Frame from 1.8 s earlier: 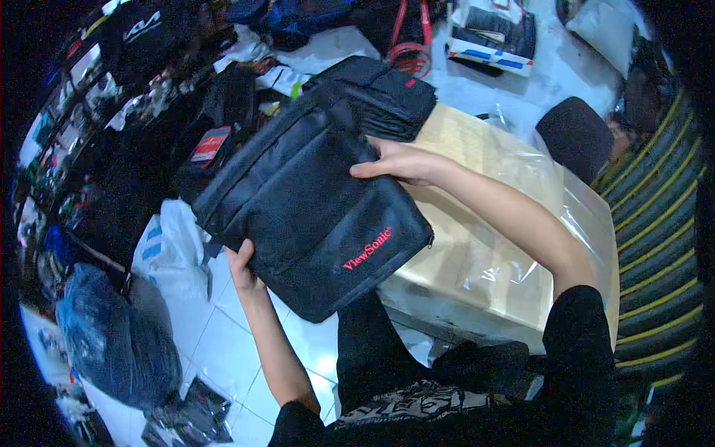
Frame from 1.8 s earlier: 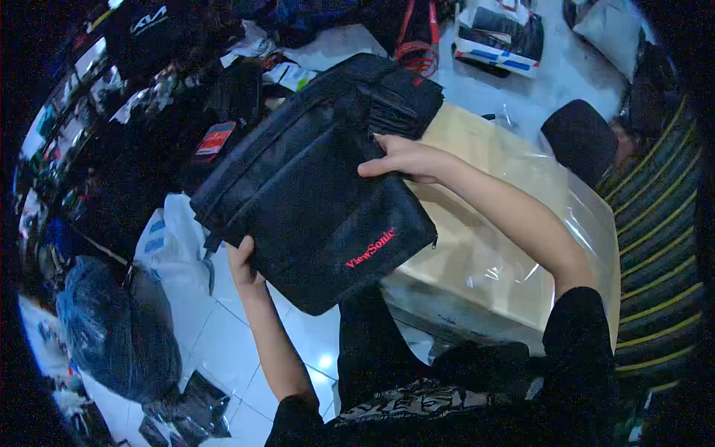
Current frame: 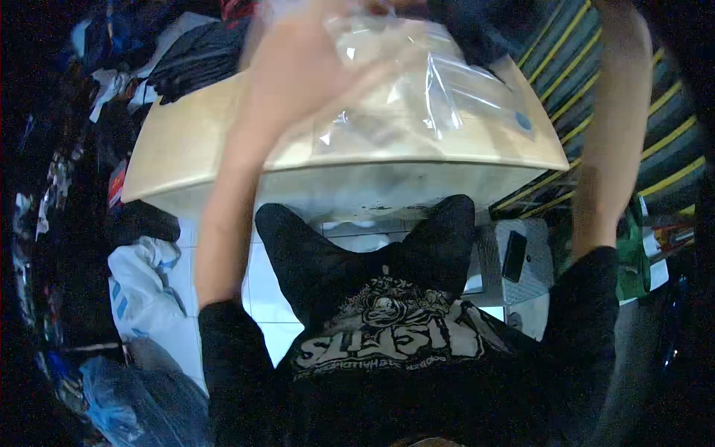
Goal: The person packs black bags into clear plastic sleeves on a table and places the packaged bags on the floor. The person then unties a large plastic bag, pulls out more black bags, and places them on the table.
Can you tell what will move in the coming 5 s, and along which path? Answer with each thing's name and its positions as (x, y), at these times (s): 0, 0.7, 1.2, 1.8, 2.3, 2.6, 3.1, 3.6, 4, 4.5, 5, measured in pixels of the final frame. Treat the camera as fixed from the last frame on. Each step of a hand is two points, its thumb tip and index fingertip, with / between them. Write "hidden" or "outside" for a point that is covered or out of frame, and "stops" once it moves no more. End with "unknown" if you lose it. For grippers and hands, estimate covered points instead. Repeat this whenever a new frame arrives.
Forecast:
black ViewSonic bag: hidden (563, 150) (466, 178) (451, 148) (406, 139) (392, 135) (391, 141) (403, 103) (381, 84) (355, 77) (353, 69)
clear plastic sleeve: (385, 78) (377, 87) (371, 83) (369, 66) (347, 55) (341, 66) (366, 67) (370, 54) (355, 54) (354, 76) (352, 77)

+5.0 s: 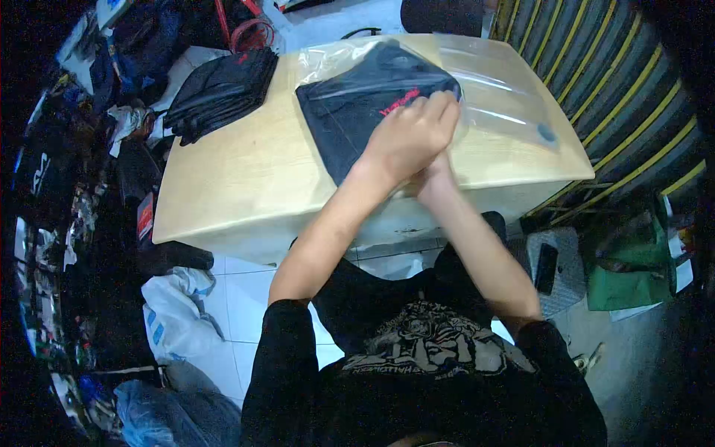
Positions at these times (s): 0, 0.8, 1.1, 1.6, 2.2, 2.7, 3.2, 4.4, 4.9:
black ViewSonic bag: (371, 106) (380, 105) (383, 119) (386, 128) (408, 149) (409, 157) (381, 141) (362, 103) (363, 96)
clear plastic sleeve: (371, 106) (386, 124) (400, 159) (400, 159) (433, 173) (435, 177) (399, 168) (376, 141) (376, 133)
left hand: (444, 123)/(451, 102) (450, 210)/(469, 185) (456, 254)/(467, 232) (442, 231)/(434, 203) (368, 125)/(341, 109) (409, 100)/(401, 83) (354, 99)/(345, 84) (347, 64)/(333, 58) (351, 95)/(336, 80)
right hand: (425, 123)/(412, 124) (408, 121)/(385, 144) (395, 136)/(383, 141) (401, 147)/(394, 149) (448, 170)/(453, 180) (526, 232)/(518, 229) (397, 111)/(402, 90) (361, 65)/(372, 52) (384, 99)/(393, 76)

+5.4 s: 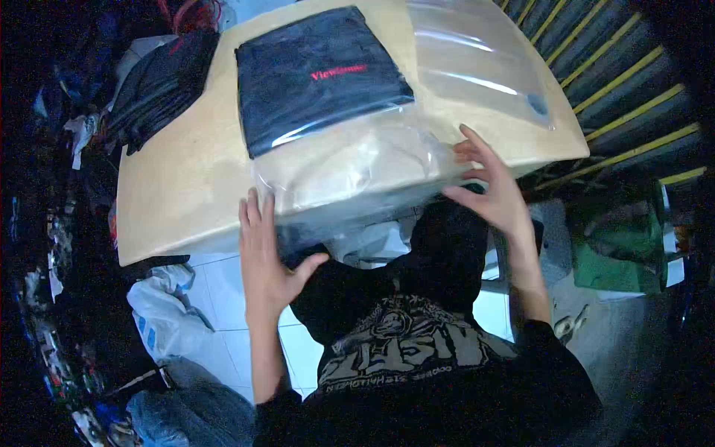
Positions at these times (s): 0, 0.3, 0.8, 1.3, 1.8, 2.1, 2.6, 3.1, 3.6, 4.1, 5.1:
black ViewSonic bag: (318, 78) (318, 78) (318, 78) (319, 81) (324, 84) (320, 86) (334, 110) (335, 123) (336, 125) (203, 271) outside
clear plastic sleeve: (337, 121) (334, 129) (333, 126) (340, 124) (343, 125) (340, 131) (344, 143) (344, 155) (347, 163) (221, 286) outside
left hand: (304, 231)/(274, 192) (286, 237)/(269, 218) (262, 271)/(265, 258) (290, 30)/(271, 23) (290, 35)/(272, 30) (283, 131)/(271, 106) (270, 240)/(262, 227) (276, 225)/(284, 234) (270, 229)/(289, 235) (219, 379)/(231, 378) outside
right hand: (453, 177)/(457, 132) (455, 164)/(454, 148) (482, 188)/(473, 186) (315, 23)/(328, 5) (320, 27)/(335, 11) (367, 121)/(357, 88) (457, 186)/(462, 169) (441, 180)/(441, 190) (442, 180)/(433, 190) (286, 257)/(288, 264) (273, 300)/(274, 302)

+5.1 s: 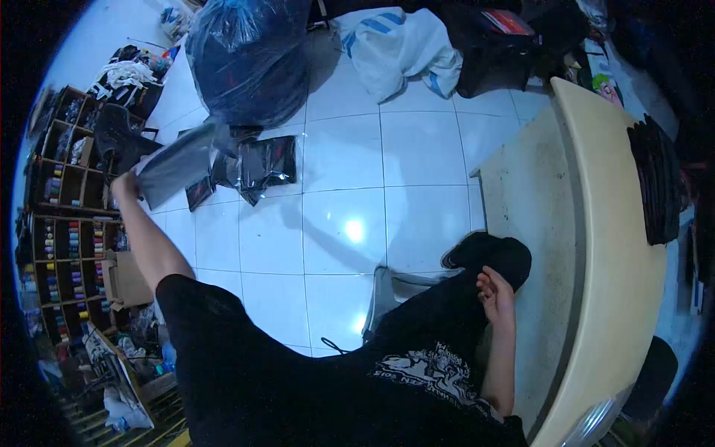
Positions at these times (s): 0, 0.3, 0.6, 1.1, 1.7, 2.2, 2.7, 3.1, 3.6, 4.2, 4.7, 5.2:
black ViewSonic bag: (190, 160) (200, 187) (200, 187) hidden hidden hidden hidden hidden hidden hidden hidden hidden
clear plastic sleeve: (181, 165) (207, 189) (207, 189) hidden hidden hidden hidden hidden hidden hidden hidden hidden
clear plastic sleeve: (592, 422) (592, 422) (592, 422) (592, 422) (586, 433) (585, 431) outside outside (604, 340) (614, 360) (603, 367) (603, 365)
left hand: (134, 168)/(137, 173) (154, 180)/(153, 188) (246, 215)/(240, 220) (531, 344)/(545, 344) (586, 424)/(594, 427) (596, 435)/(602, 433) (604, 427)/(619, 420) (608, 420)/(614, 415) (590, 340)/(586, 340) (612, 364)/(604, 366) (595, 383)/(603, 384) (655, 354)/(652, 343)
right hand: (493, 273)/(485, 268) (496, 292)/(489, 287) (506, 303)/(499, 297) (562, 413)/(568, 401) (575, 444)/(573, 443) outside outside unknown

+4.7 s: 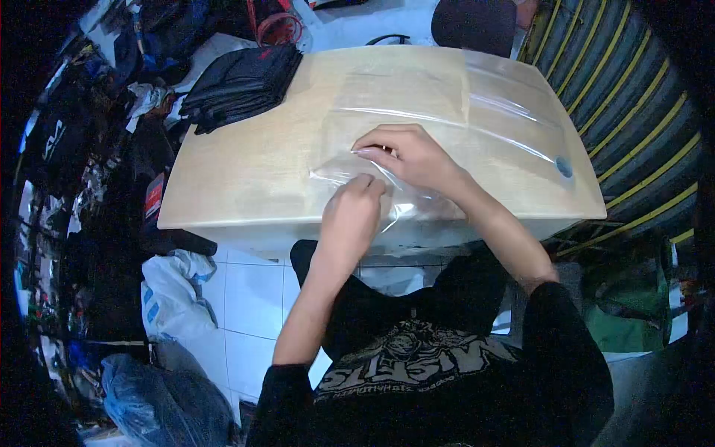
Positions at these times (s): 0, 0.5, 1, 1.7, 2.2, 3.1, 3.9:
clear plastic sleeve: (393, 151) (407, 147) (381, 160) (387, 143) (420, 171) (399, 151) (381, 163)
left hand: (373, 194)/(375, 177) (376, 61)/(372, 68) (331, 41)/(331, 63) (333, 66)/(301, 75) (377, 68)/(358, 73) (351, 36)/(312, 33) (286, 94)/(286, 80)
right hand: (364, 158)/(359, 150) (368, 245)/(364, 235) (402, 309)/(396, 293) (481, 140)/(441, 163) (427, 149)/(433, 140) (444, 62)/(432, 63) (402, 98)/(426, 81)

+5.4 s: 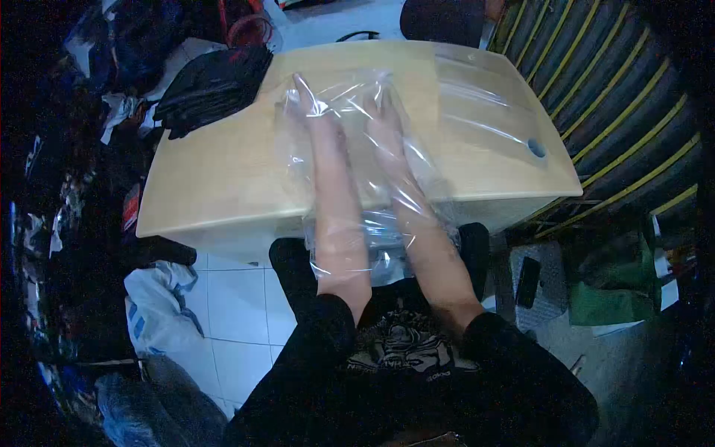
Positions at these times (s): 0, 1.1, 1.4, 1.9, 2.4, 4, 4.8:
clear plastic sleeve: (363, 173) (384, 116) (384, 116) (384, 116) (384, 116) (384, 116) (371, 109)
black ViewSonic bag: (212, 82) (212, 82) (199, 80) (197, 85) (232, 221) (489, 32) (470, 214)
left hand: (295, 80)/(302, 77) (231, 211)/(241, 201) (240, 218)/(246, 207) (190, 189)/(197, 181) (176, 250)/(172, 247) (346, 132)/(320, 49) (380, 163)/(385, 150)
right hand: (367, 102)/(384, 91) (282, 165)/(277, 133) (217, 97)/(206, 71) (221, 85)/(220, 78) (211, 204)/(215, 187) unknown

